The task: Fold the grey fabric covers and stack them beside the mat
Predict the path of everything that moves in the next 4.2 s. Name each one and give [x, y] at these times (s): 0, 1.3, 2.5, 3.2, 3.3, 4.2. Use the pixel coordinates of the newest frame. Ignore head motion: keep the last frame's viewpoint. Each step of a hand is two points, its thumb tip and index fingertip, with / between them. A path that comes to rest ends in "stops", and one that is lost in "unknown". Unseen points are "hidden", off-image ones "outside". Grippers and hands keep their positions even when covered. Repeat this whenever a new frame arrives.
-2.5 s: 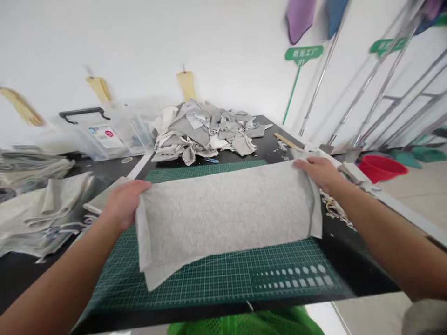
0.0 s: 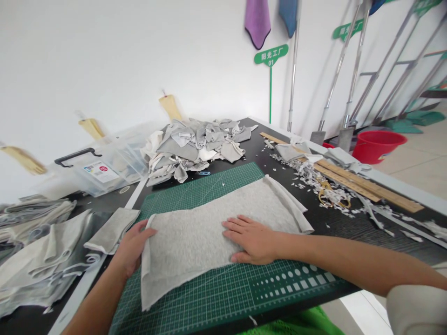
grey fabric cover with rolled edges: [220, 231] [242, 222] [173, 242] [189, 240] [189, 240] [179, 252]
left hand: [157, 228]/[157, 221] [211, 233]/[221, 223] [193, 223]/[200, 221] [192, 219]/[187, 210] [194, 217]/[186, 210] [202, 218]/[187, 207]
right hand: [234, 262]/[223, 233] [264, 187]/[272, 178] [208, 188]/[212, 192] [224, 199]/[232, 198] [223, 202]/[232, 201] [222, 210]/[218, 203]

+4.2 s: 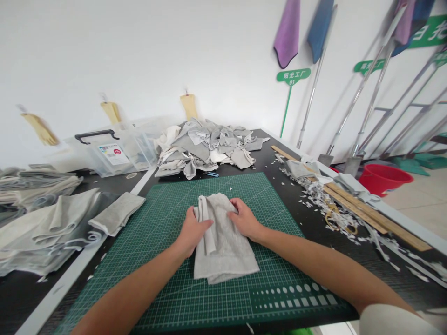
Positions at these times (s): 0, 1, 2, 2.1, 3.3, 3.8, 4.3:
grey fabric cover with rolled edges: [223, 239] [128, 228] [129, 215] stops
grey fabric piece with white reverse side: hidden hidden [180, 165] [181, 166] [198, 215] [216, 205] [219, 165]
left hand: [209, 217]/[195, 203] [131, 211]/[118, 209] [196, 184]/[197, 177] [199, 181]/[200, 174] [179, 130]/[174, 118] [177, 140]/[173, 126] [155, 130]/[152, 122]
right hand: [231, 213]/[228, 205] [227, 215]/[226, 217] [228, 217]/[227, 218] [229, 217]/[228, 218] [229, 214]/[234, 201] [237, 207]/[235, 210] [275, 145]/[269, 142]

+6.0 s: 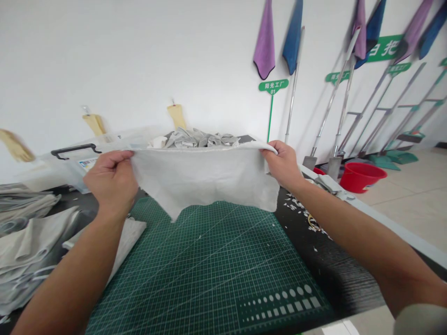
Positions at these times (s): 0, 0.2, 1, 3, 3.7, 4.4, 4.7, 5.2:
grey fabric piece with white reverse side: [206, 179] [208, 189] [223, 246] [202, 249] [204, 249] [207, 243] stops
right hand: [263, 149]/[263, 152] [263, 149]/[263, 150] [235, 205]/[236, 198] [217, 258]/[211, 232] [217, 256]/[217, 226] [218, 267]/[212, 238] [218, 254]/[213, 231] [223, 227]/[224, 208]

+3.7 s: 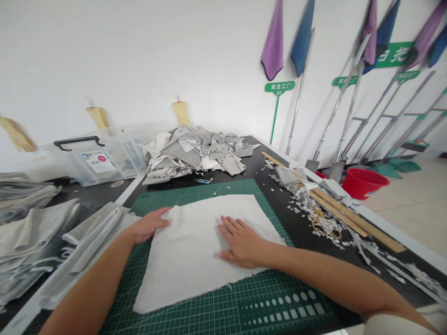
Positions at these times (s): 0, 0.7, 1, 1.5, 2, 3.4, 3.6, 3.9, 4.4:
left hand: [171, 223]/[177, 208] [171, 214]/[167, 203] [170, 220]/[169, 209] stops
right hand: [220, 255]/[219, 225] [220, 267]/[214, 237] [221, 254]/[216, 230] [226, 226]/[227, 207] [221, 229]/[219, 209] [223, 224]/[224, 213] [221, 220]/[220, 213] [224, 215]/[220, 212] [220, 214]/[220, 213]

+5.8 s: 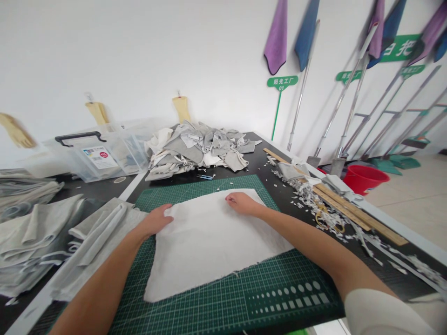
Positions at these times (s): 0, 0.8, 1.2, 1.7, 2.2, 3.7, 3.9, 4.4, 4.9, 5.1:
right hand: [230, 201]/[228, 204] [237, 214]/[232, 216] [237, 217]/[232, 219] [242, 204]/[239, 205] [243, 212]/[241, 216] [264, 219]/[262, 223] [263, 220]/[258, 221] [265, 223]/[260, 222] [268, 215]/[262, 215] [272, 209]/[269, 212]

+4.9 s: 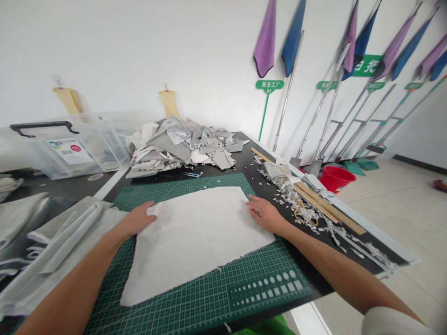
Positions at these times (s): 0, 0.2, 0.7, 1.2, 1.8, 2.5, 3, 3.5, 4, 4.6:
grey fabric piece with white reverse side: [196, 238] [196, 239] [196, 239] [196, 239] [196, 239] [196, 239] [196, 236] [215, 232] [226, 229] [225, 228]
left hand: [154, 215]/[153, 202] [154, 215]/[153, 203] [155, 215]/[154, 202] [155, 215]/[154, 202] [154, 215]/[154, 203] [155, 215]/[155, 203] [164, 200]/[162, 190] [206, 190]/[201, 183] [226, 187]/[212, 183] [216, 241]/[210, 242]
right hand: [252, 212]/[246, 211] [255, 206]/[252, 208] [269, 196]/[265, 198] [279, 192]/[278, 196] [278, 191]/[280, 198] [281, 191]/[281, 185] [252, 211]/[249, 204] [249, 216]/[245, 209] [250, 216]/[245, 208] [249, 210]/[248, 201]

